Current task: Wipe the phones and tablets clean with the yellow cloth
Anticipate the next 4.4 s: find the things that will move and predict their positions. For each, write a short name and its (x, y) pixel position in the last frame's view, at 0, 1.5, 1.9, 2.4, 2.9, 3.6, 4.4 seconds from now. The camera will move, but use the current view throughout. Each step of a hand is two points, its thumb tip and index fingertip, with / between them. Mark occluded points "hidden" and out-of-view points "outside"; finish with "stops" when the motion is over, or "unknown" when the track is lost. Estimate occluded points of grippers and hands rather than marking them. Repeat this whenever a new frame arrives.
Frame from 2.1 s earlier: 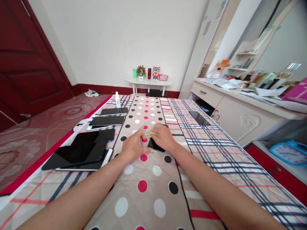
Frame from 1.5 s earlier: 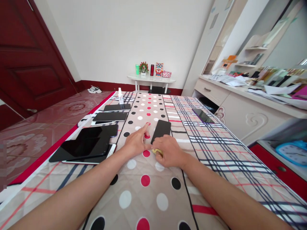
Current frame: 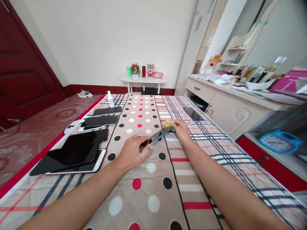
yellow cloth: (168, 124) (166, 126) (168, 118) (160, 123) (159, 130) (154, 150) (158, 124)
blue gradient phone: (158, 135) (153, 130) (153, 129) (152, 127) (156, 140) (153, 136) (157, 140)
left hand: (149, 145)/(152, 141) (150, 143)/(146, 147) (152, 139)/(150, 141) (154, 140)/(153, 143) (152, 154)/(148, 127) (156, 159)/(150, 127) (155, 160)/(150, 125)
right hand: (170, 123)/(168, 124) (167, 126)/(162, 124) (167, 118)/(167, 121) (158, 124)/(159, 129) (158, 131)/(160, 135) (159, 149)/(155, 149) (161, 124)/(158, 123)

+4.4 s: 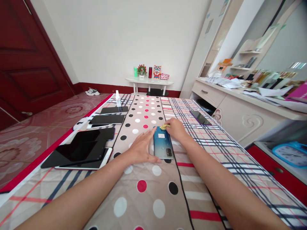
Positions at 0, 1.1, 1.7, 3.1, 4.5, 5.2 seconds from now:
yellow cloth: (164, 127) (170, 154) (168, 142) (173, 154) hidden (183, 139)
blue gradient phone: (163, 142) (162, 142) (162, 142) (162, 141) (165, 130) hidden
left hand: (161, 163)/(157, 127) (160, 162)/(156, 127) (160, 162)/(156, 128) (162, 164)/(158, 131) (154, 138)/(157, 130) (160, 146)/(162, 137)
right hand: (167, 127)/(164, 126) (172, 152)/(172, 151) (171, 143)/(169, 142) (176, 153)/(176, 154) (163, 137)/(167, 134) unknown

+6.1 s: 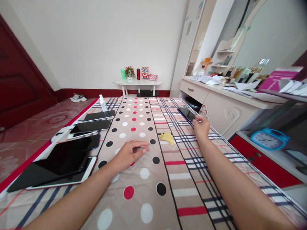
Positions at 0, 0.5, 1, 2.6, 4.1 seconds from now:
yellow cloth: (167, 138) (164, 139) (165, 139) (167, 140) (152, 134)
black phone with white sticker: (62, 157) (62, 157) (60, 165) hidden (141, 149)
left hand: (147, 150)/(150, 146) (118, 148)/(126, 139) (74, 160)/(80, 148) unknown

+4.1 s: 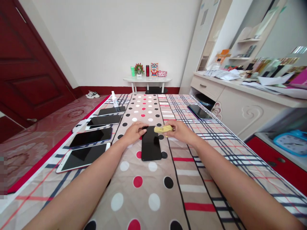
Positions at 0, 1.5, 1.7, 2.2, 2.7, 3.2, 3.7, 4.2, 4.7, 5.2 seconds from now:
yellow cloth: (163, 129) (145, 144) (141, 151) (140, 174) (154, 134) (153, 134) (150, 140) (151, 176) (147, 147) (161, 132)
black phone with white sticker: (151, 143) (154, 153) stops
left hand: (145, 130)/(149, 126) (148, 126)/(150, 123) (148, 127)/(149, 123) (150, 130)/(150, 124) (149, 127)/(150, 124) (147, 123)/(149, 122) (149, 127)/(149, 122) (150, 129)/(149, 123) (148, 124)/(149, 122) (152, 132)/(151, 126)
right hand: (165, 134)/(164, 131) (150, 140)/(150, 142) (147, 144)/(147, 147) (149, 173)/(146, 171) (159, 133)/(157, 135) (156, 131)/(154, 134) (155, 138)/(150, 140) (156, 170)/(155, 167) (150, 141)/(147, 143) (165, 128)/(159, 129)

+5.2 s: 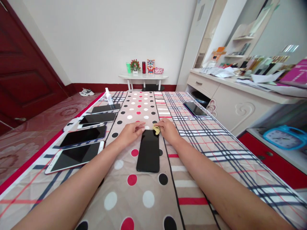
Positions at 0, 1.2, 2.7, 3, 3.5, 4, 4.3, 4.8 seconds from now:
yellow cloth: (156, 130) (162, 121) (166, 115) (152, 120) (148, 126) (155, 128) (156, 127) (151, 133)
black phone with white sticker: (149, 150) (154, 142) (154, 132) (152, 134) (141, 132) (147, 130) (149, 132) (146, 136)
left hand: (147, 130)/(147, 124) (153, 160)/(156, 141) (148, 148)/(154, 143) (145, 139)/(144, 146) (138, 138)/(132, 148) (145, 147)/(138, 123) (149, 156)/(145, 126) (148, 155)/(142, 126)
right hand: (160, 125)/(154, 126) (164, 122)/(160, 119) (167, 117)/(163, 115) (161, 116)/(153, 112) (149, 131)/(152, 136) (150, 136)/(155, 140) (152, 133)/(158, 139) (154, 135)/(158, 138)

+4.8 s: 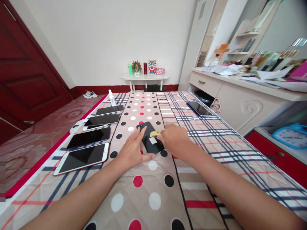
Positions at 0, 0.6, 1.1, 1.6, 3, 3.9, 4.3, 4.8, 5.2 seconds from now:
yellow cloth: (155, 134) (148, 144) (143, 141) (158, 120) (159, 122) hidden hidden hidden (173, 140)
black phone with white sticker: (150, 137) (154, 137) (156, 135) (158, 136) (158, 135) (159, 134) (158, 133) (156, 132) (156, 131)
left hand: (153, 156)/(146, 127) (147, 154)/(150, 128) (151, 153)/(145, 123) (150, 148)/(145, 123) (149, 146)/(144, 124) (151, 148)/(151, 128) (158, 150)/(157, 133) (156, 148)/(155, 134) (155, 148)/(155, 131)
right hand: (158, 136)/(162, 139) (155, 139)/(151, 143) (150, 142)/(145, 144) (162, 122)/(160, 124) (164, 123)/(161, 124) (179, 133)/(178, 134) (165, 139)/(166, 135) (161, 135)/(166, 135) (160, 130)/(165, 135)

